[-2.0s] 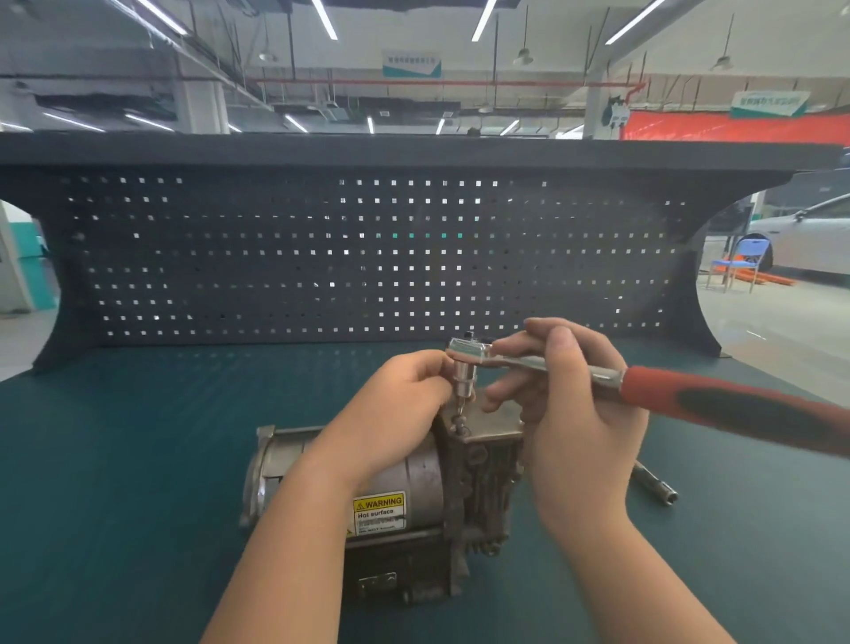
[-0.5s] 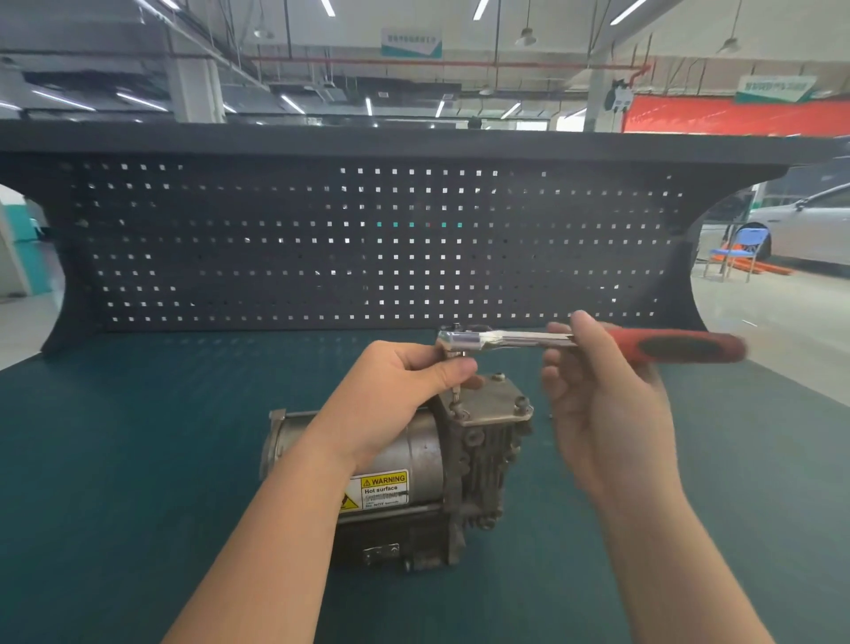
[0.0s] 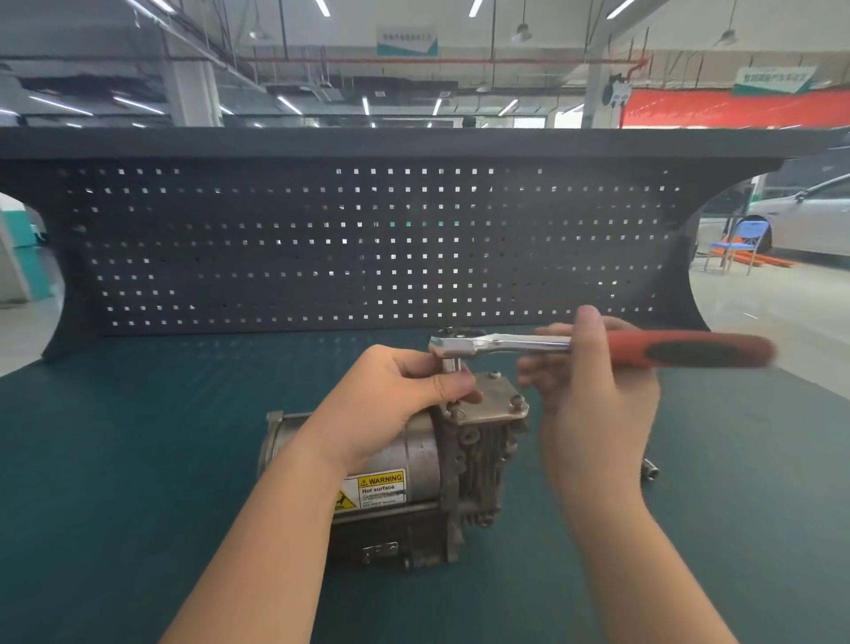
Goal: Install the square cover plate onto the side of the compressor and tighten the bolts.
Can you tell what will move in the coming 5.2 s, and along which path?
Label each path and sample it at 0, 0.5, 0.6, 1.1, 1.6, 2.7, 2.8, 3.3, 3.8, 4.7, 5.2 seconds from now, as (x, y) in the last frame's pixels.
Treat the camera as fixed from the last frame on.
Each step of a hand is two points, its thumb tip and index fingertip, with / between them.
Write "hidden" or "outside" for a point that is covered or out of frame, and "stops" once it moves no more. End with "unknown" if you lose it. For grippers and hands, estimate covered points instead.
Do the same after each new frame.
ratchet wrench with red and black handle: (611, 348) (545, 350) (594, 324) (537, 410) (611, 346) (602, 335) (604, 350) (608, 353) (493, 421) (602, 317) (586, 398)
left hand: (474, 378)/(484, 381) (475, 370)/(484, 372) (476, 371)/(484, 379) (492, 378)/(485, 367) (481, 369)/(484, 370) (476, 371)/(486, 367) (477, 370)/(487, 372) (473, 369)/(488, 371) (464, 376)/(473, 396) (470, 392)/(479, 391) (489, 375)/(493, 372)
right hand: (580, 304)/(576, 320) (501, 309)/(544, 309) (561, 290)/(562, 301) (491, 366)/(508, 367) (557, 315)/(583, 321) (565, 311)/(571, 322) (562, 315)/(581, 325) (576, 313)/(581, 319) (438, 370)/(437, 374) (545, 313)/(577, 299) (538, 354)/(542, 339)

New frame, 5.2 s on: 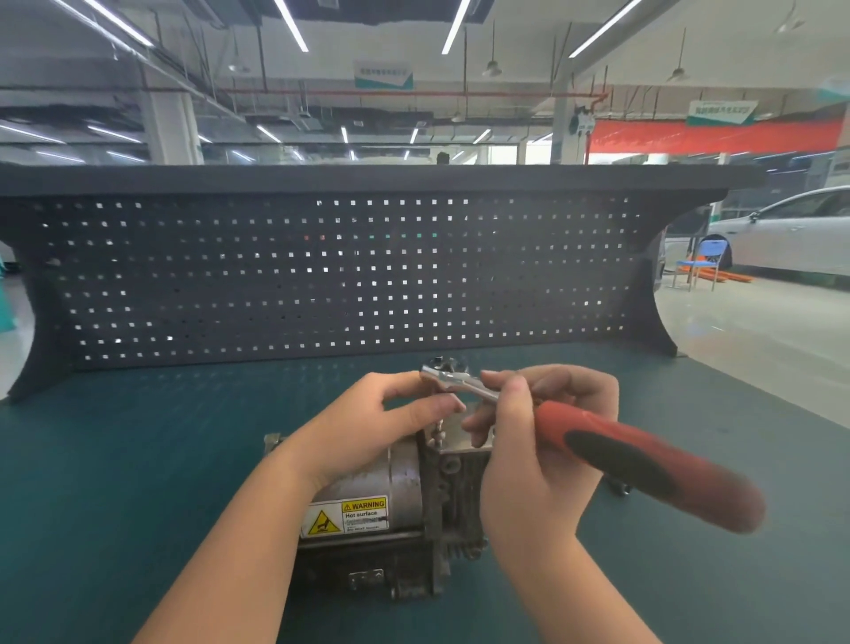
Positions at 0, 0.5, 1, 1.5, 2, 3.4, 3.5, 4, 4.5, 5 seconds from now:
ratchet wrench with red and black handle: (551, 421) (549, 433) (476, 420) (490, 421) (561, 378) (503, 401) (563, 372) (443, 449) (564, 416) (561, 353)
left hand: (465, 401)/(470, 398) (460, 408)/(472, 406) (449, 395)/(462, 423) (456, 407)/(460, 424) (455, 401)/(465, 397) (453, 401)/(461, 407) (453, 399)/(455, 395) (438, 394)/(449, 415) (456, 409)/(459, 393) (446, 399)/(462, 414)
right hand: (507, 382)/(510, 368) (502, 378)/(525, 375) (420, 397)/(441, 396) (441, 384)/(450, 401) (499, 357)/(508, 369) (467, 350)/(476, 375) (506, 338)/(508, 360) (426, 413)/(427, 431) (509, 361)/(535, 407) (508, 330)/(536, 359)

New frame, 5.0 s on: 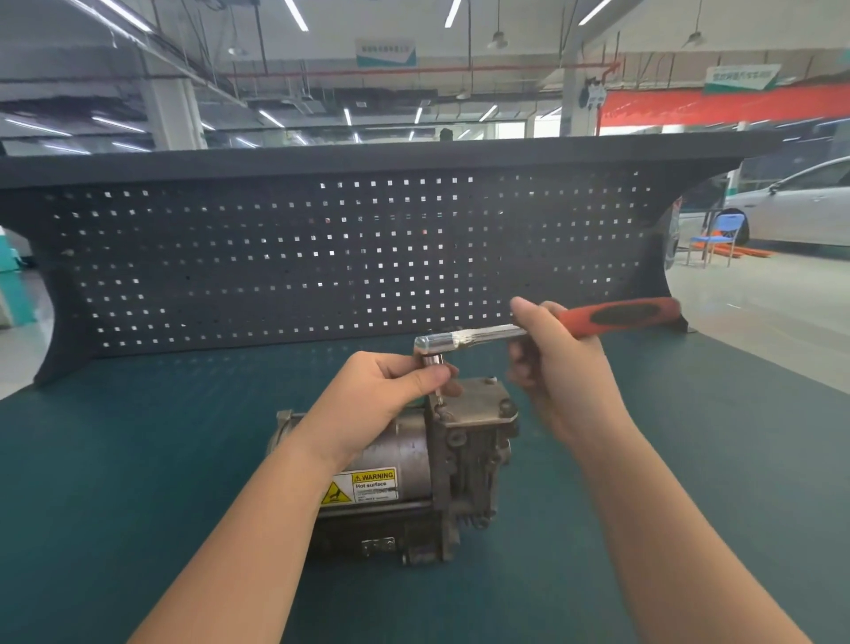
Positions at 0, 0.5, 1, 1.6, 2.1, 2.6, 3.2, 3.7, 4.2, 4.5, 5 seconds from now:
ratchet wrench with red and black handle: (564, 324) (562, 309) (473, 410) (542, 375) (578, 328) (575, 371) (557, 408) stops
left hand: (450, 371)/(467, 385) (455, 375)/(457, 389) (453, 377)/(459, 410) (468, 376)/(473, 387) (457, 390)/(463, 380) (451, 410)/(449, 412) (449, 420)/(465, 405) (451, 415)/(464, 411) (461, 412)/(438, 408) (467, 402)/(417, 420) (459, 406)/(426, 421)
right hand: (511, 303)/(539, 330) (500, 298)/(528, 322) (447, 352)/(463, 391) (490, 335)/(524, 364) (515, 305)/(553, 340) (536, 328)/(523, 338) (535, 358)/(495, 393) (540, 363)/(503, 397) stops

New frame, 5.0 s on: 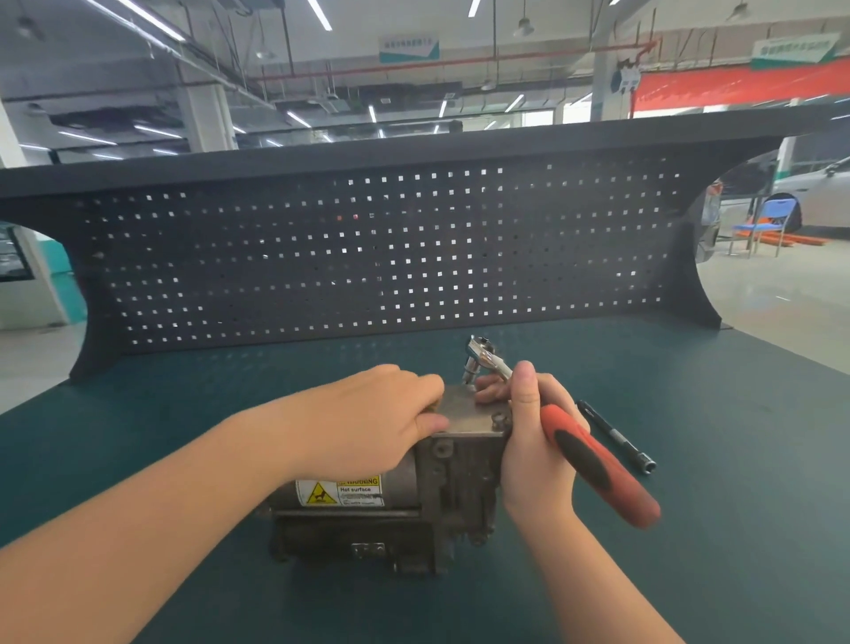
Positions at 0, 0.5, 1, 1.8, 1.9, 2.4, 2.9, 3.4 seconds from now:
ratchet wrench with red and black handle: (554, 420) (554, 421) (554, 420) (575, 421) (578, 419) (579, 420) (689, 414) (682, 395)
left hand: (448, 411)/(412, 425) (434, 414)/(426, 423) (454, 398)/(404, 422) (536, 406)/(493, 423) (518, 409)/(480, 425) (517, 414)/(484, 428) (475, 349)/(481, 392) (442, 305)/(500, 357)
right hand: (531, 365)/(492, 400) (531, 365)/(494, 402) (528, 363)/(492, 400) (546, 362)/(510, 392) (548, 363)/(511, 392) (547, 364)/(509, 390) (647, 336)/(613, 361) (615, 322)/(584, 361)

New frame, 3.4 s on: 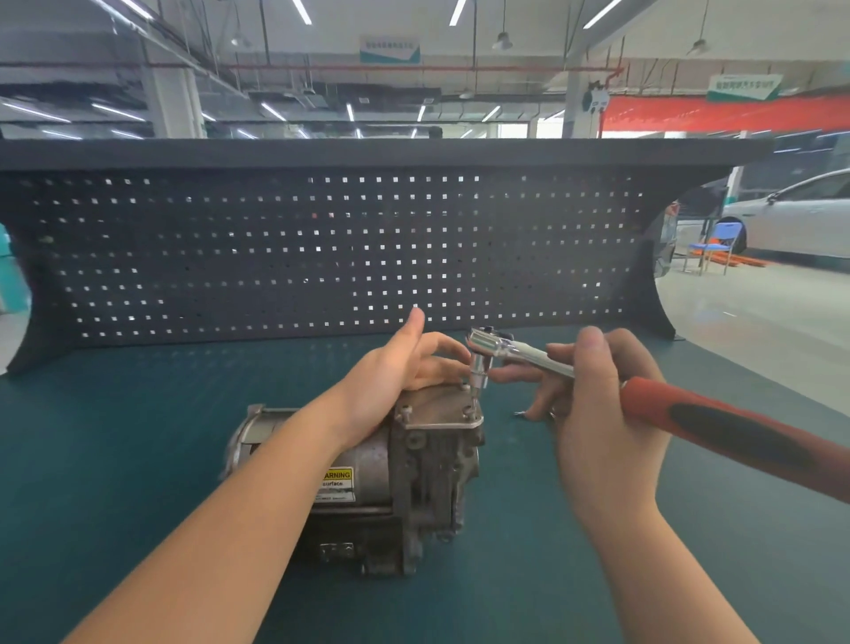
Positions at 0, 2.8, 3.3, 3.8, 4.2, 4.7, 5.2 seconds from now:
ratchet wrench with red and black handle: (643, 400) hidden (563, 385) (440, 446) (510, 379) (440, 336) (443, 436)
gray metal compressor with yellow warning label: (355, 474) hidden (349, 485) (345, 483) (357, 492) (352, 500) (348, 503)

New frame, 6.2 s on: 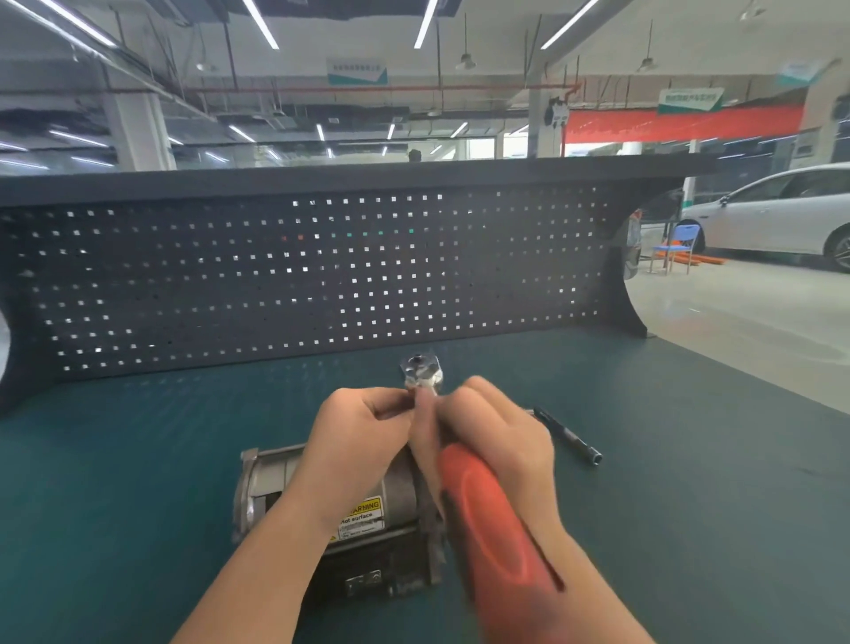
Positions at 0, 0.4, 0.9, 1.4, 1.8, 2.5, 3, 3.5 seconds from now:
ratchet wrench with red and black handle: (462, 471) (563, 384) (560, 362) (553, 365) (534, 429) (572, 400) (493, 430) (488, 415)
left hand: (435, 404)/(446, 426) (447, 406)/(457, 402) (443, 406)/(457, 415) (442, 408)/(456, 418) (450, 409)/(453, 401) (445, 406)/(458, 415) (450, 399)/(458, 433) (438, 408)/(441, 439)
right hand: (415, 416)/(438, 445) (493, 345)/(520, 387) (508, 329)/(527, 368) (507, 335)/(528, 367) (487, 369)/(497, 437) (509, 343)/(491, 374) (448, 350)/(439, 409) (432, 345)/(417, 386)

